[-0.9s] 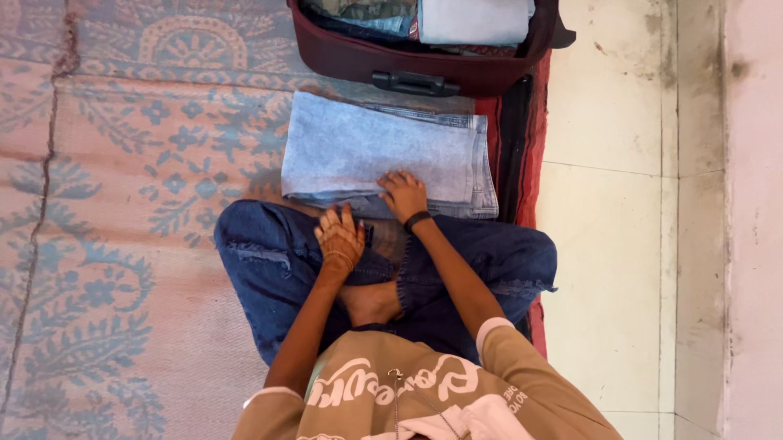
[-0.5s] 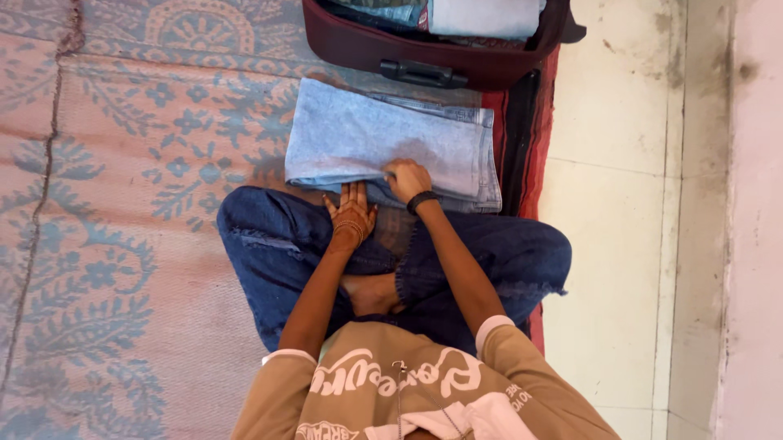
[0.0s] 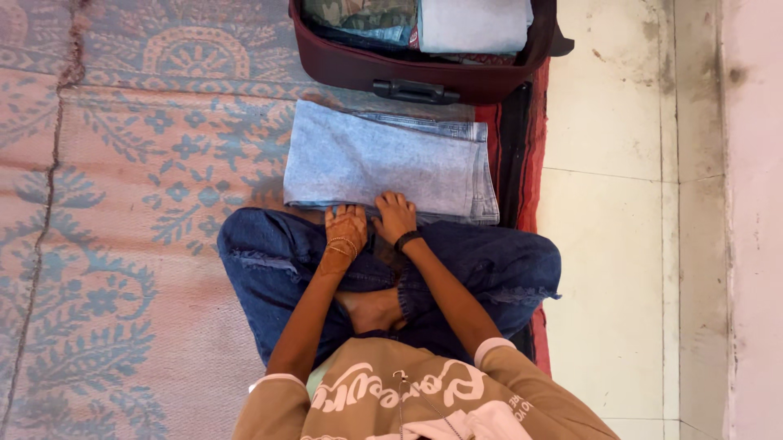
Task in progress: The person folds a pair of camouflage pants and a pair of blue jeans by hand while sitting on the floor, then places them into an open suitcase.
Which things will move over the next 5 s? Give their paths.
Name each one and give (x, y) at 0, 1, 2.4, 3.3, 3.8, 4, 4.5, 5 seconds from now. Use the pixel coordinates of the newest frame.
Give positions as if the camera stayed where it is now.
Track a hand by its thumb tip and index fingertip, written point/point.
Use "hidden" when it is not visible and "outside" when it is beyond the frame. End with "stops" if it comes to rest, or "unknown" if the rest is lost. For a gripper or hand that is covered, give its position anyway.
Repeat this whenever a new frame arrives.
light blue jeans: (391, 163) (388, 164) (393, 166) (386, 155) (428, 158) (441, 164) (436, 162) (447, 169)
left hand: (361, 225)/(356, 202) (364, 192)/(352, 166) (367, 212)/(350, 176) (313, 170)/(284, 162) (465, 195)/(464, 175) (466, 186)/(470, 152) (425, 158)/(412, 128) (417, 168)/(397, 154)
right hand: (373, 220)/(376, 205) (424, 162)/(442, 139) (396, 175)/(415, 154) (449, 151)/(465, 133) (449, 152)/(454, 137) (469, 161)/(475, 150) (463, 161)/(481, 164) (487, 168)/(503, 165)

